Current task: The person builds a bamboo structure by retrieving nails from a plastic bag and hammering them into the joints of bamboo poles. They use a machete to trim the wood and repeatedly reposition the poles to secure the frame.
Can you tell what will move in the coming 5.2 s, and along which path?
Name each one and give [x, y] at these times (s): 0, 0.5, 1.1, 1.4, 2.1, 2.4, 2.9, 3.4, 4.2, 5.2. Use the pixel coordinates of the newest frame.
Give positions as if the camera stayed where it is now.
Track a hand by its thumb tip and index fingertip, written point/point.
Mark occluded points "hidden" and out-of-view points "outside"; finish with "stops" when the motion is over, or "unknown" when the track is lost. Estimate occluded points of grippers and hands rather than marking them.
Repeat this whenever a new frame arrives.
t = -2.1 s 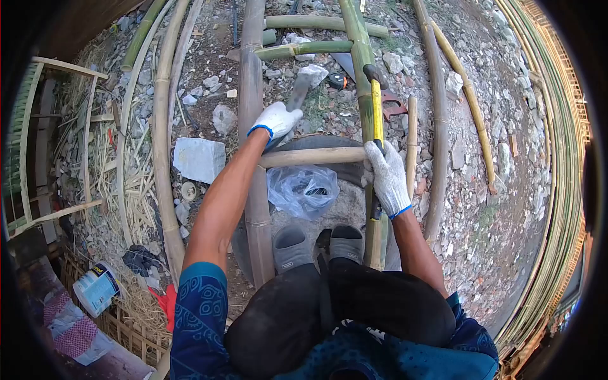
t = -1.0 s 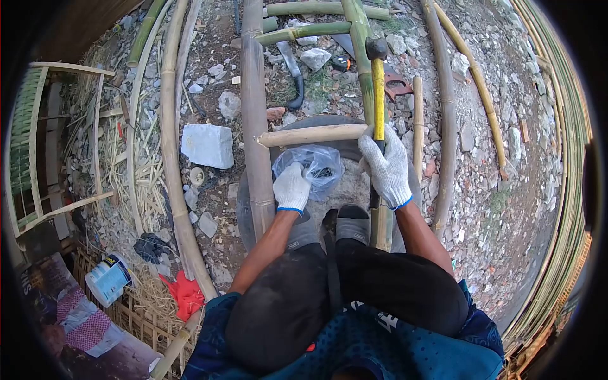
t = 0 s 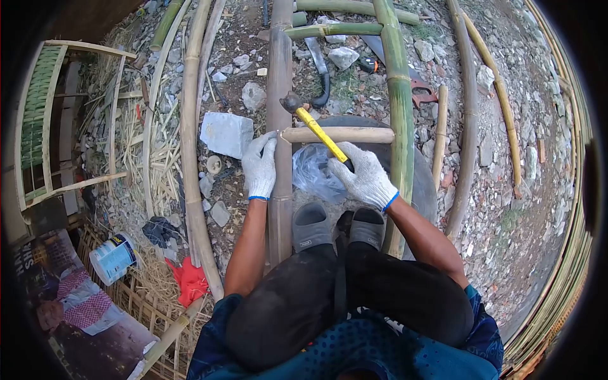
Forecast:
yellow-handled hammer: [321, 135] [314, 145] [311, 158] [311, 158] [312, 151] [311, 152] [332, 168] [307, 147] [407, 168] [407, 235]
left hand: [272, 141]/[274, 135] [278, 143]/[277, 137] [279, 147]/[276, 139] [279, 146]/[277, 139] [295, 160]/[267, 142] [294, 159]/[270, 142] [294, 160]/[271, 142] [292, 160]/[269, 142] [260, 181]/[246, 171] [294, 273]/[279, 270]
right hand: [332, 163]/[334, 153] [328, 168]/[330, 161] [326, 178]/[333, 172] [326, 178]/[333, 172] [326, 173]/[332, 165] [325, 173]/[332, 167] [324, 183]/[330, 176] [317, 171]/[324, 164] [396, 192]/[411, 193] [387, 257]/[403, 257]

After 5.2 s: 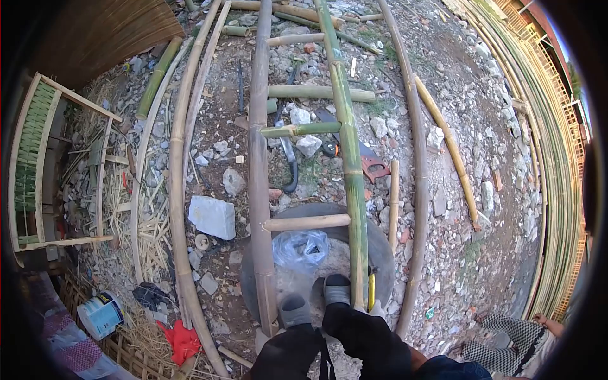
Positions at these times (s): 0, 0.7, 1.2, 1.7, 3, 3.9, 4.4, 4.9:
yellow-handled hammer: [371, 289] [375, 297] [383, 324] [436, 349] outside outside outside outside
bamboo ladder frame: [301, 129] [301, 129] [305, 120] [336, 92] [349, 167] [342, 200] [325, 259] [301, 227]
left hand: [282, 329]/[268, 328] [284, 330]/[263, 327] [283, 352]/[271, 346] outside/[289, 373] outside outside outside [374, 378]/[370, 371]
right hand: [356, 308]/[371, 306] [358, 310]/[364, 307] [381, 325]/[372, 322] [424, 361]/[415, 350] outside outside outside outside

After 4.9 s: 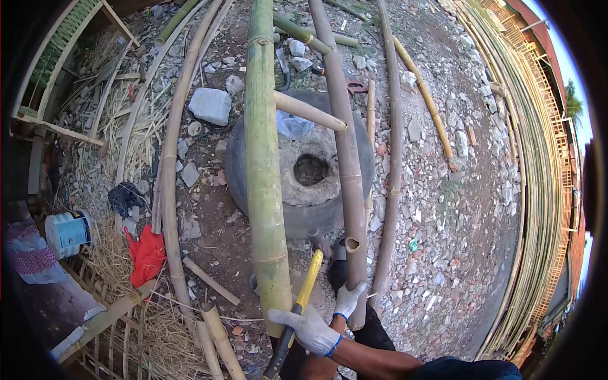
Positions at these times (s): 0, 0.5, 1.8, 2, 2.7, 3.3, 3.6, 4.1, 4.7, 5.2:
yellow-handled hammer: [305, 293] [273, 268] [437, 263] [431, 250] [395, 162] [341, 126] [331, 119] [338, 118] stops
bamboo ladder frame: [301, 35] [278, 56] [263, 71] [263, 101] [263, 73] stops
clear plastic bag of nails: [294, 124] [294, 124] [294, 124] [294, 124] [294, 124] [294, 124] [282, 119] [274, 110] [267, 107] [255, 110]
left hand: [365, 282]/[358, 281] [374, 284]/[374, 288] [327, 246]/[307, 244] [327, 244]/[308, 244] [329, 250]/[307, 249] [287, 145]/[283, 149] [267, 104]/[259, 110] [257, 89]/[264, 93] [254, 82]/[257, 86] [249, 101]/[248, 97]
right hand: [269, 311]/[270, 301] [247, 274]/[251, 266] [433, 267]/[433, 265] [429, 253]/[427, 249] [395, 165]/[395, 163] [355, 118]/[348, 109] [330, 104]/[323, 94] [294, 121]/[289, 111] [274, 111]/[263, 106] [268, 113]/[260, 107]

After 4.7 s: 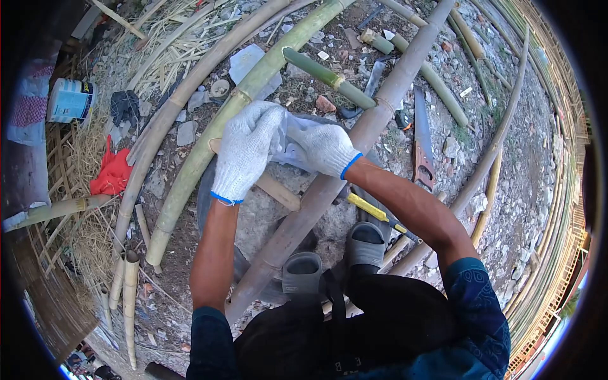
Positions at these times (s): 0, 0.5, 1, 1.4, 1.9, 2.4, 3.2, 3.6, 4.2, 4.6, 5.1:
yellow-handled hammer: [372, 210] [372, 210] [372, 210] [372, 210] [372, 210] [372, 210] [372, 210] [372, 210] [362, 206] [342, 211] [331, 216]
clear plastic bag of nails: [293, 141] [276, 131] [279, 147] [286, 137] [278, 142] [273, 141] [270, 152] [280, 157] stops
left hand: [279, 108]/[283, 114] [260, 127]/[264, 120] [248, 142]/[255, 133] [271, 142]/[269, 138] [277, 163]/[266, 127] [271, 158]/[264, 136] [290, 187]/[287, 170] [284, 188]/[284, 172] [293, 212]/[297, 206] [297, 215]/[297, 209] [298, 216]/[297, 213]
right hand: [299, 151]/[291, 132] [288, 148]/[288, 130] [298, 161]/[304, 147] [298, 146]/[302, 138] [290, 140]/[290, 136] [288, 142]/[288, 140] [297, 174]/[297, 168] [313, 173]/[312, 164] [367, 216]/[368, 205] [351, 226]/[338, 199] [339, 229]/[317, 208]

